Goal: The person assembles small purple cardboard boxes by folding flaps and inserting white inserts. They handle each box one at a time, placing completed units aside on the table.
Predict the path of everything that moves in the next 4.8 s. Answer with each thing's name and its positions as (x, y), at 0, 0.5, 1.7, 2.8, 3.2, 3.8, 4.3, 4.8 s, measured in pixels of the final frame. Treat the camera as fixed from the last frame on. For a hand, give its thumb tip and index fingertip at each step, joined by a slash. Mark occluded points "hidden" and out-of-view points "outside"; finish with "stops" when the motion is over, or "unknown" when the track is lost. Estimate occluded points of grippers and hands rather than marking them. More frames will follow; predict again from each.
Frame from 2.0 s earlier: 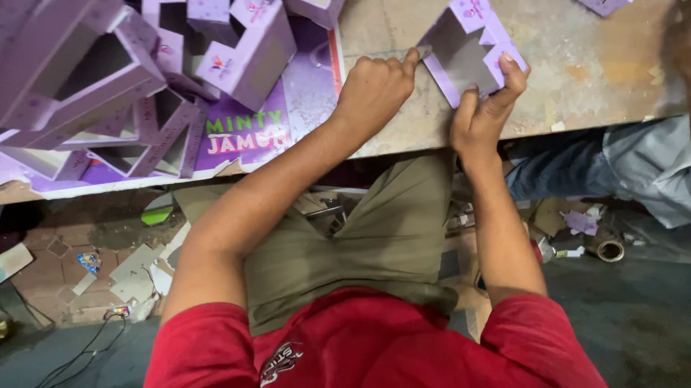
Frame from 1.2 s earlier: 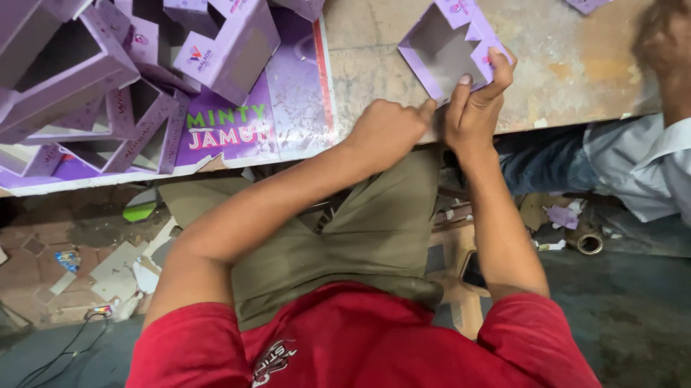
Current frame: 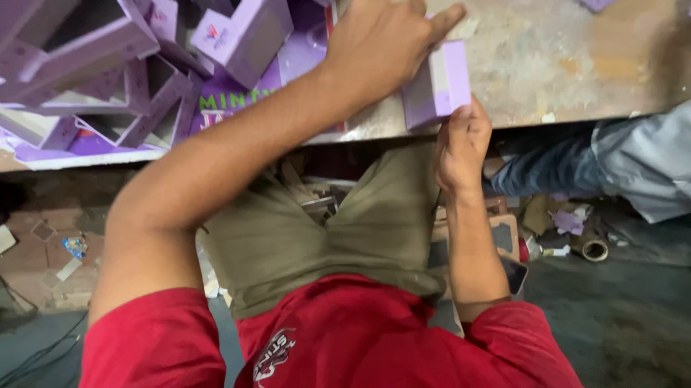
flat wooden folding stick: (459, 29) hidden (385, 35) (351, 24) (349, 26) (360, 23) (327, 67) (327, 67)
small purple cardboard box: (435, 83) (417, 76) (432, 57) hidden hidden hidden hidden hidden
left hand: (423, 39)/(458, 8) (397, 15)/(400, 4) (375, 55)/(380, 21) (339, 49)/(335, 14) (342, 46)/(332, 14) (341, 51)/(342, 16) (426, 122)/(427, 49) (436, 101)/(425, 64)
right hand: (468, 111)/(446, 90) (432, 109)/(428, 102) (402, 105)/(462, 70) unknown

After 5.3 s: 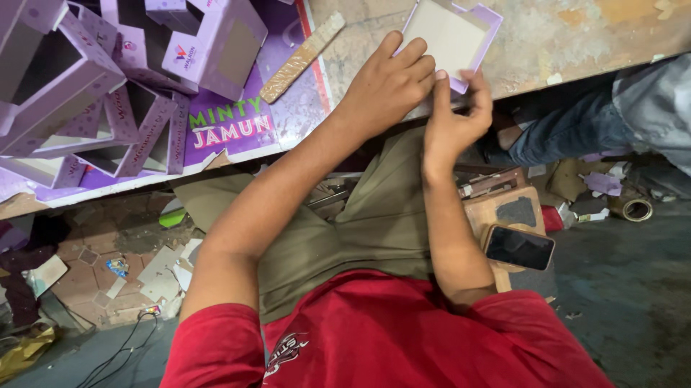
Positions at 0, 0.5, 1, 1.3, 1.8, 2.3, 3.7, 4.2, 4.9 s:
flat wooden folding stick: (302, 58) (302, 58) (302, 58) (302, 58) (331, 39) (376, 67) (356, 37) (414, 92) (354, 11)
small purple cardboard box: (449, 41) (447, 43) (450, 49) (442, 56) (433, 44) (422, 43) (418, 42) (412, 31) (414, 32)
left hand: (425, 83)/(428, 71) (420, 82)/(422, 80) (418, 88)/(417, 87) (398, 90)/(395, 88) (337, 66)/(319, 28) (347, 88)/(355, 64) (333, 71)/(336, 57) (385, 122)/(393, 84) (347, 39)/(349, 4)
right hand: (442, 79)/(461, 73) (447, 96)/(449, 94) (440, 97)/(449, 99) (463, 88)/(542, 39) (445, 68)/(479, 33) (446, 71)/(455, 38) (437, 84)/(509, 21) (394, 82)/(478, 21) (397, 85)/(459, 34)

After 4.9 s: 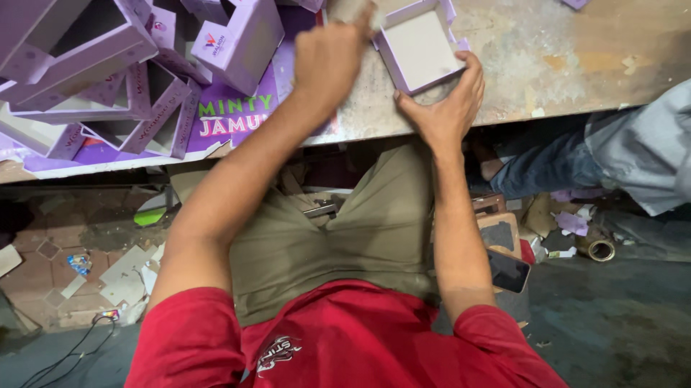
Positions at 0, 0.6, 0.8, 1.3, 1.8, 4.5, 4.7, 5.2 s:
flat wooden folding stick: (370, 19) (417, 64) (430, 85) (389, 8) (363, 75) (332, 50) (335, 52) (334, 57)
small purple cardboard box: (420, 46) (406, 43) (401, 51) (422, 61) (401, 55) hidden hidden hidden
small purple cardboard box: hidden hidden hidden hidden hidden outside outside (410, 12)
left hand: (360, 44)/(366, 14) (401, 78)/(415, 39) (410, 91)/(427, 61) (368, 32)/(370, 5) (345, 87)/(347, 71) (317, 87)/(316, 49) stops
right hand: (400, 92)/(460, 52) (415, 87)/(414, 79) (424, 91)/(414, 87) (392, 120)/(403, 96) (391, 114)/(407, 93) outside outside outside

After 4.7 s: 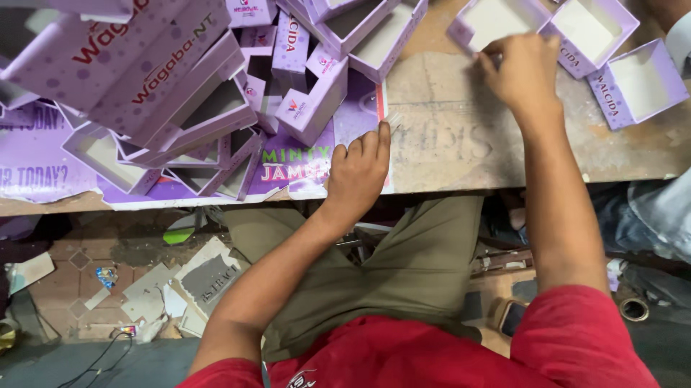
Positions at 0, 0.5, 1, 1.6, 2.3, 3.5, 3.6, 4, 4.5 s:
flat wooden folding stick: (392, 122) (391, 126) (414, 146) (469, 105) (483, 123) (441, 81) (442, 80) (440, 78) (483, 113)
small purple cardboard box: (499, 24) (457, 91) (502, 101) (502, 99) (496, 100) (465, 98) (464, 93) (460, 85) (455, 83)
left hand: (373, 151)/(380, 120) (374, 151)/(376, 122) (393, 160)/(401, 137) (441, 121)/(460, 101) (451, 138)/(479, 117) (412, 100)/(437, 65) (409, 105)/(434, 68) (416, 112)/(429, 66) (482, 132)/(470, 101)
right hand: (481, 56)/(484, 49) (452, 62)/(449, 47) (507, 134)/(545, 103) (495, 133)/(524, 112) (494, 128)/(520, 109) (453, 133)/(528, 88) (452, 133)/(519, 85) (453, 126)/(484, 90) (472, 119)/(482, 97)

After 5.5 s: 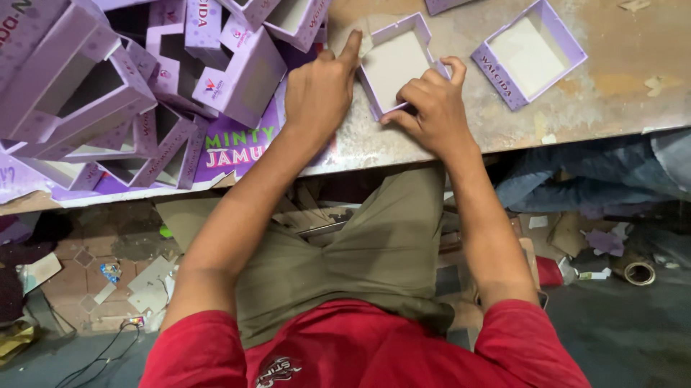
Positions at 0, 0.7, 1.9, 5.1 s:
flat wooden folding stick: (363, 37) (354, 63) (356, 73) (306, 92)
small purple cardboard box: (401, 67) (394, 75) (381, 134) hidden
left hand: (358, 68)/(359, 34) (341, 77)/(347, 50) (350, 91)/(354, 72) (295, 117)/(291, 86)
right hand: (379, 125)/(406, 108) (375, 126)/(407, 114) (418, 150)/(398, 138) unknown

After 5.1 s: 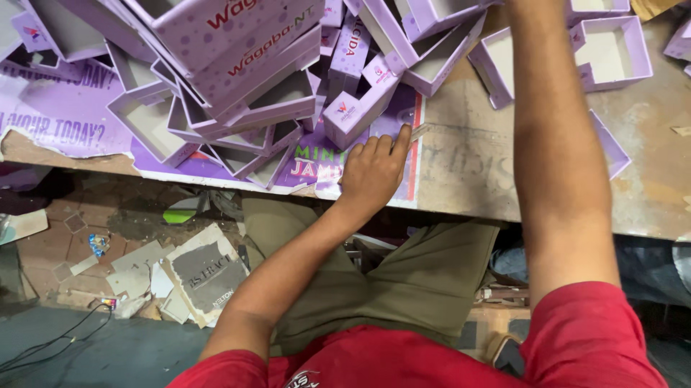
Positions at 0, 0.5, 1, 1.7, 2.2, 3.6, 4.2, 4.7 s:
flat wooden folding stick: (418, 133) (419, 130) (420, 137) (418, 147) (430, 163) (502, 201) (519, 189) hidden
small purple cardboard box: (607, 147) (607, 147) (582, 156) (500, 152) (533, 154) (529, 164) (529, 176) (512, 190)
left hand: (398, 150)/(407, 123) (401, 150)/(407, 126) (401, 151)/(408, 129) (403, 161)/(407, 137) (410, 175)/(410, 169) (470, 200)/(492, 188) (495, 200)/(518, 174) (518, 144)/(533, 129)

